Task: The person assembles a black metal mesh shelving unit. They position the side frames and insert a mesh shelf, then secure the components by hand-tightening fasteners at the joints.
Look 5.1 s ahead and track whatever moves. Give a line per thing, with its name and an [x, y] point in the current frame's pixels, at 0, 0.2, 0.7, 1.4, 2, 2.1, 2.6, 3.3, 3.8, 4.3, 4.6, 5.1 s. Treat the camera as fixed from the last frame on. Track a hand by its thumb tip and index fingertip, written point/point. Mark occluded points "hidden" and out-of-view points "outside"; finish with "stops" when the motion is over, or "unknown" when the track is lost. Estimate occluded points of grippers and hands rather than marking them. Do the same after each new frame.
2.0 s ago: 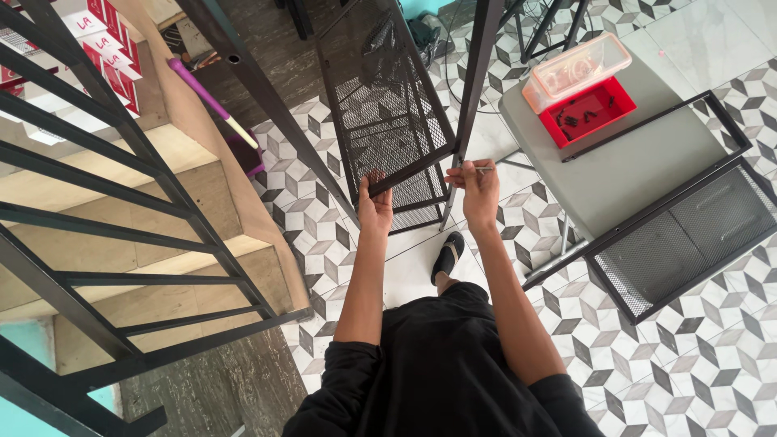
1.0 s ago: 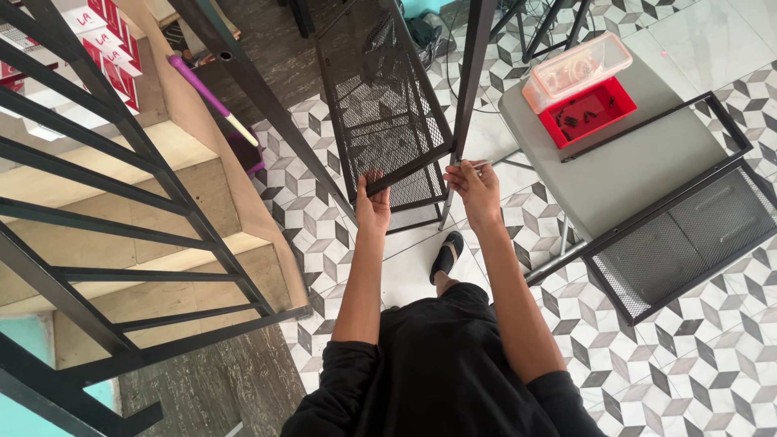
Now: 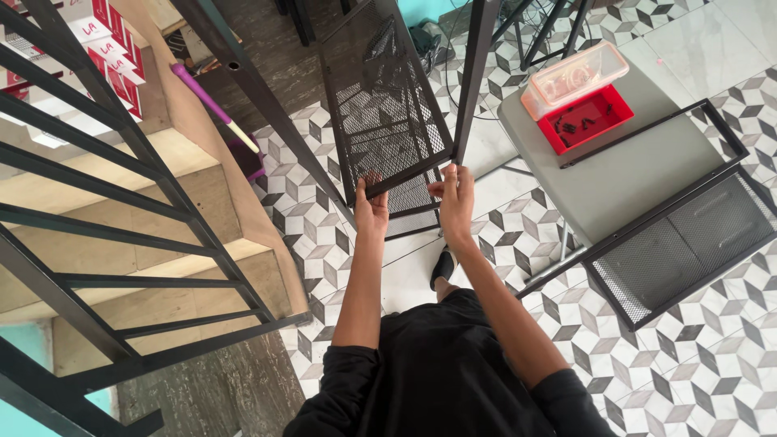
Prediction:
right hand: [455, 167]/[448, 170] [441, 177]/[441, 179] [457, 180]/[444, 182] [464, 168]/[450, 174] [462, 168]/[448, 175] [463, 169]/[448, 176] [461, 169]/[450, 181] [467, 164]/[450, 180] [458, 172]/[472, 178] [470, 165]/[469, 180] [474, 160]/[466, 172] [471, 164]/[462, 177]

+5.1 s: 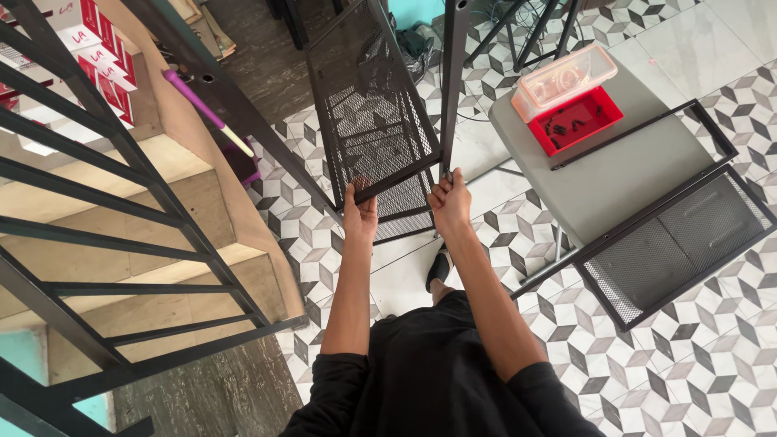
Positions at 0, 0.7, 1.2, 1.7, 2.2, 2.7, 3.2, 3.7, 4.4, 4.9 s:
right hand: [459, 167]/[450, 180] [439, 169]/[447, 175] [454, 167]/[438, 176] [438, 171]/[436, 183] [446, 184]/[454, 184] [455, 174]/[458, 192] [454, 175]/[452, 186] [463, 166]/[460, 179] [443, 182]/[439, 172] [429, 175]/[444, 178]

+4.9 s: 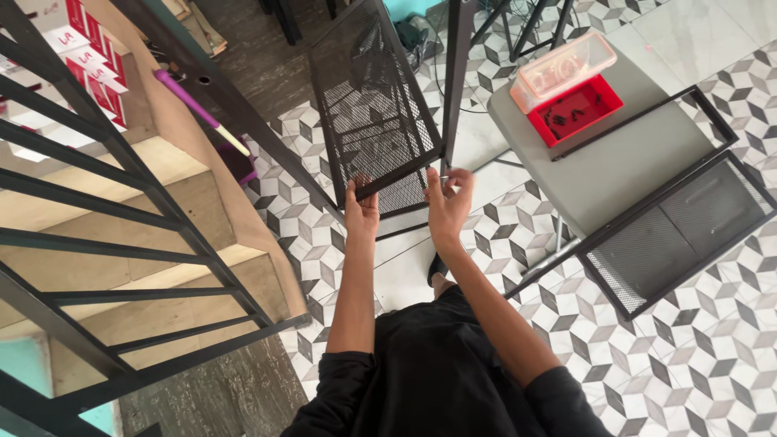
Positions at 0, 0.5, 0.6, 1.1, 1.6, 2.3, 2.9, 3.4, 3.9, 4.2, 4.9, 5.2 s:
black mesh shelf: [371, 95] [371, 94] [372, 94] [382, 138] [387, 119] [424, 87] [524, 86] [630, 216] [690, 251] [685, 254] [682, 231] [678, 226]
left hand: [348, 184]/[357, 182] [349, 184]/[357, 182] [349, 184]/[357, 182] [357, 186]/[364, 186] [364, 181]/[373, 175] [380, 137]/[386, 139] [389, 214]/[392, 210] [535, 246]/[535, 237] [593, 272]/[583, 259] [583, 274]/[570, 267] [529, 300]/[521, 294] [489, 309]/[481, 305]
right hand: [431, 172]/[446, 175] [430, 176]/[424, 189] [431, 176]/[426, 189] [466, 186]/[467, 180] [466, 214]/[457, 215] [492, 95]/[473, 103] [554, 165]/[551, 157] [617, 306]/[620, 293] [657, 341]/[667, 329] [647, 336]/[652, 327] [633, 305]/[640, 300] [631, 299]/[632, 297]

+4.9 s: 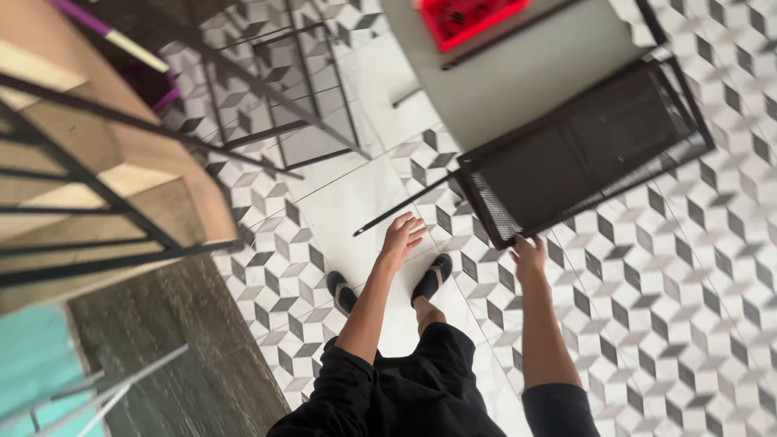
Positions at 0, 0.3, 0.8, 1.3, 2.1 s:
black mesh shelf: [580, 152] [576, 146] [564, 141] [550, 139] hidden
left hand: [412, 220]/[412, 214] [372, 228]/[372, 224] [348, 242]/[348, 238] [332, 265]/[332, 260] [268, 304]/[269, 300]
right hand: [518, 230]/[532, 226] [518, 224]/[523, 222] [509, 215]/[507, 215] [497, 238]/[500, 243] [315, 241]/[318, 240]

